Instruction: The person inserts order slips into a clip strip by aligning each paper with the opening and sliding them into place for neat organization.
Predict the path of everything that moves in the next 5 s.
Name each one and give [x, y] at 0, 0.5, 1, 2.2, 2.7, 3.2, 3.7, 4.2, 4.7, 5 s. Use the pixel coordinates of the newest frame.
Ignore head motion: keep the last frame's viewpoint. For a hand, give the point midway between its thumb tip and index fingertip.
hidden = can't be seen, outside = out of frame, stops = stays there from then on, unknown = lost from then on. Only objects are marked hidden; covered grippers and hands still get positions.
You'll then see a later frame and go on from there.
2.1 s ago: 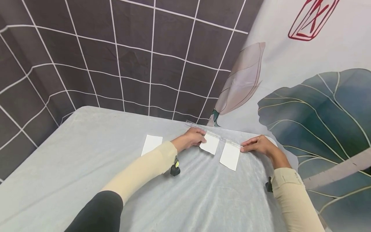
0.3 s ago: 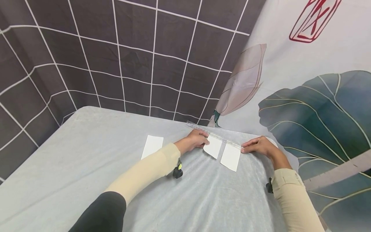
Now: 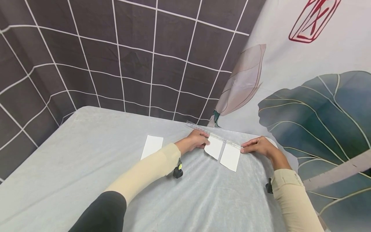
white order slip: [152, 146] [152, 146] [152, 146] [152, 146] [152, 146] [152, 146] [152, 146] [152, 146] [152, 146] [155, 156]
left hand: [212, 141] [212, 141] [206, 142] [193, 143] [172, 141] [156, 142] [153, 143] [148, 145] [146, 148] [146, 148]

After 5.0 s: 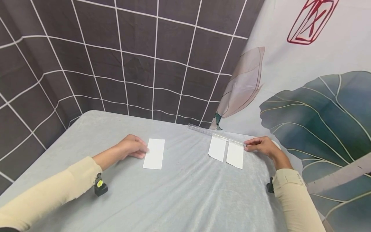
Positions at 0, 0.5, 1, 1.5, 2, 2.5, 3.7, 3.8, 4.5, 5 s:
white order slip: [154, 154] [156, 155] [158, 156] [162, 155] [164, 154] [165, 153] [167, 147] [168, 147] [175, 146] [177, 144]
left hand: [149, 150] [152, 152] [155, 151] [159, 149] [161, 148] [163, 147] [165, 141] [166, 140] [173, 140] [174, 137]

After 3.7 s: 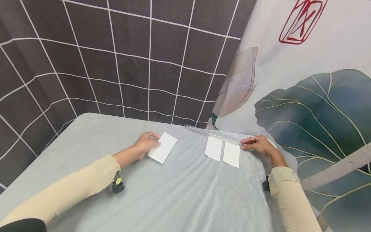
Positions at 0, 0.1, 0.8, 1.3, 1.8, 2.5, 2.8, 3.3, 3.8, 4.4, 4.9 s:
white order slip: [163, 148] [164, 148] [170, 146] [172, 144] [173, 140] [173, 138] [174, 137] [176, 136] [177, 136] [180, 136] [182, 136]
left hand: [162, 142] [162, 141] [170, 141] [170, 138] [171, 135] [170, 133] [172, 132] [173, 132] [175, 132] [178, 131] [180, 132]

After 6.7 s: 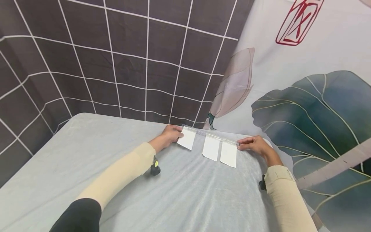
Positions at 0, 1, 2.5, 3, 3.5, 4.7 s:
white order slip: [187, 139] [190, 139] [195, 140] stops
left hand: [185, 134] [188, 135] [193, 135] [191, 134] [182, 129] [184, 128]

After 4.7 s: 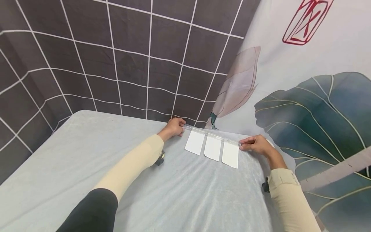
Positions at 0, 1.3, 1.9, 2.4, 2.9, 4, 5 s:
clear plastic clip strip: [213, 134] [213, 135] [213, 136] [210, 134] [201, 130] [178, 127] [176, 128]
white order slip with curled corner: [213, 148] [213, 149] [213, 150] [212, 148] [203, 144] [180, 141] [178, 143]
white order slip: [195, 142] [195, 143] [196, 144] [193, 144] [184, 141] [160, 139] [159, 140]
white order slip: [231, 154] [231, 154] [231, 155] [230, 153] [220, 149] [198, 144] [196, 145]
left hand: [186, 127] [185, 128] [186, 129] [183, 128] [174, 126] [149, 125] [148, 127]
right hand: [243, 146] [242, 146] [243, 146] [241, 143] [233, 139] [210, 133] [208, 136]

